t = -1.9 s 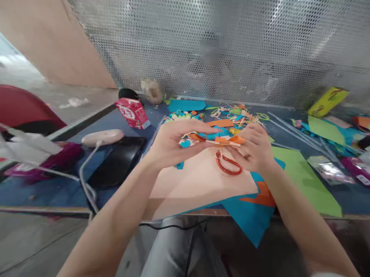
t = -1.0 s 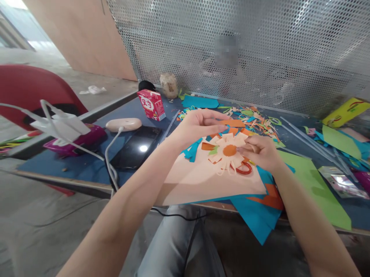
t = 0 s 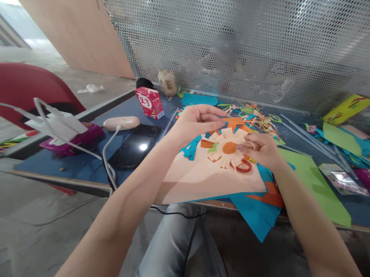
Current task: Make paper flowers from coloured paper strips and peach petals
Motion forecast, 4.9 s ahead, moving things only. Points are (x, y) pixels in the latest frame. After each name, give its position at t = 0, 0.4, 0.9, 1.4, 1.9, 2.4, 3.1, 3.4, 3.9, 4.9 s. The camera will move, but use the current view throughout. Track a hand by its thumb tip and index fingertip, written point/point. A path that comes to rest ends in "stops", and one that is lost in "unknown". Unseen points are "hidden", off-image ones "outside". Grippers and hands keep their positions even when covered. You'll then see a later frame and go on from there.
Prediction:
peach and orange paper flower: (228, 148) (230, 147) (245, 127) (239, 129) (240, 128) (240, 128) (236, 128) (240, 127) (224, 152) (223, 146)
left hand: (226, 125)/(225, 116) (226, 117)/(227, 120) (224, 122)/(220, 110) (236, 142)/(230, 129) (234, 138)/(228, 124) (234, 137)/(227, 123) (236, 140)/(228, 129) (221, 107)/(220, 115) (222, 109)/(220, 101) (229, 128)/(223, 111)
right hand: (236, 145)/(253, 149) (237, 144)/(255, 149) (259, 131)/(252, 125) (250, 130)/(244, 131) (249, 132)/(242, 132) (250, 136)/(244, 132) (246, 137)/(239, 132) (253, 131)/(252, 134) (232, 150)/(247, 154) (230, 146)/(250, 147)

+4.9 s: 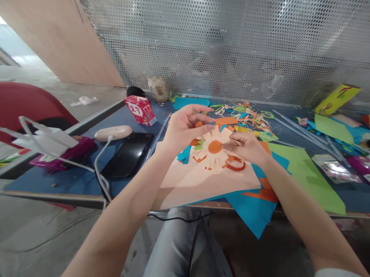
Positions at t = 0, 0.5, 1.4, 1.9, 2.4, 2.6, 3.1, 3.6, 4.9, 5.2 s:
peach and orange paper flower: (214, 147) (215, 144) (215, 148) (215, 148) (215, 147) (215, 146) (215, 147) (215, 145) hidden (239, 116)
left hand: (217, 128)/(211, 112) (203, 110)/(196, 97) (214, 125)/(214, 115) (212, 126)/(212, 116) (214, 125)/(212, 114) (214, 125)/(212, 113) (214, 125)/(211, 113) (208, 114)/(208, 109) (198, 111)/(204, 109) (211, 118)/(218, 113)

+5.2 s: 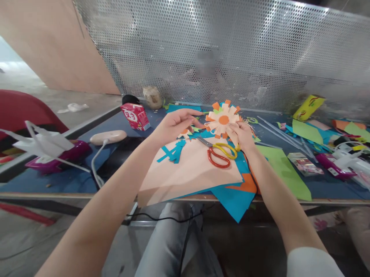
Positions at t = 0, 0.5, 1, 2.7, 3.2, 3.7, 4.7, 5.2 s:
peach and orange paper flower: (223, 120) (218, 124) (220, 122) (205, 139) (206, 148) (205, 150) stops
yellow hot glue gun: hidden hidden hidden (236, 136) (236, 136) (236, 136) (233, 136) (229, 127)
left hand: (196, 121)/(202, 118) (204, 134)/(204, 135) (181, 143)/(182, 142) (171, 152)/(172, 144) unknown
right hand: (229, 125)/(236, 130) (225, 128)/(231, 132) (227, 127)/(235, 132) (212, 141)/(215, 142) (211, 142)/(224, 149) (214, 145)/(219, 150) (234, 144)/(237, 145) unknown

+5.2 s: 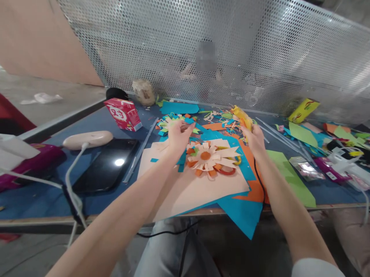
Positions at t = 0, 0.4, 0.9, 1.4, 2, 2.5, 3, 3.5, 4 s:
yellow hot glue gun: (234, 131) (233, 121) (227, 124) (225, 125) (226, 124) (233, 124) (228, 124) stops
left hand: (195, 124)/(189, 129) (193, 123)/(188, 126) (186, 122)/(183, 125) (186, 122)/(182, 126) (188, 122)/(182, 126) stops

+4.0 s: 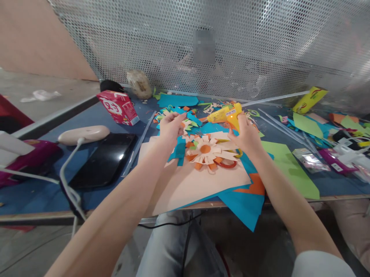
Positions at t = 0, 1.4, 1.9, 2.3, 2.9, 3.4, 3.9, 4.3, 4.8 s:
peach and orange paper flower: (206, 150) (206, 150) (206, 150) (206, 150) (206, 150) (206, 150) (208, 159) (208, 161) (211, 161)
yellow hot glue gun: (227, 115) (230, 115) (237, 119) (232, 127) hidden hidden hidden hidden hidden
long blue paper strip: (190, 116) (192, 117) (194, 119) (204, 120) (227, 120) (230, 122) (224, 130) (221, 134) (219, 139)
left hand: (187, 114)/(179, 120) (190, 115)/(183, 121) (191, 116)/(183, 122) (210, 124)/(200, 125) (231, 124)/(221, 124) (204, 140)/(197, 138) (205, 148)/(202, 139) (207, 153)/(208, 141) (210, 141)/(212, 127)
right hand: (231, 131)/(234, 119) (232, 130)/(235, 121) (233, 126)/(240, 125) (231, 126)/(232, 125) (227, 129)/(227, 132) (227, 127)/(228, 129) (224, 133)/(224, 133) (221, 138)/(223, 137) (219, 142)/(220, 143)

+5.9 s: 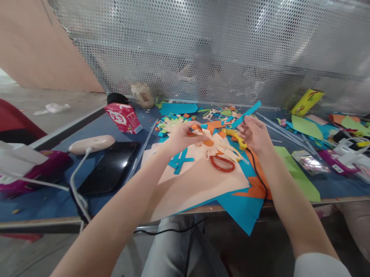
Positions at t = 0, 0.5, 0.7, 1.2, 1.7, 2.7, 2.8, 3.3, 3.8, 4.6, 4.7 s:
peach and orange paper flower: (208, 143) (213, 129) (214, 129) (214, 129) (214, 130) (212, 137) (213, 139) (213, 142) (214, 143) (215, 133) (215, 133)
long blue paper strip: (246, 115) (260, 128) (249, 136) (241, 140) (240, 138) (240, 117) (237, 119) (235, 117) (233, 116) (247, 146) (245, 141)
left hand: (209, 139)/(202, 132) (207, 138)/(208, 143) (208, 139)/(208, 142) (208, 138)/(209, 142) (207, 137)/(208, 140) (207, 135)/(203, 128) (208, 137)/(204, 129) (213, 138)/(204, 133) (212, 137)/(203, 136) (208, 140)/(209, 142) (208, 140)/(211, 142)
right hand: (243, 117)/(245, 123) (243, 125)/(239, 125) (235, 135)/(232, 133) (231, 141)/(227, 136) (232, 139)/(227, 138) (229, 135)/(228, 132) (228, 134)/(229, 130) (223, 134)/(228, 126) (224, 134)/(229, 125) (226, 145)/(225, 137) (226, 144)/(225, 136)

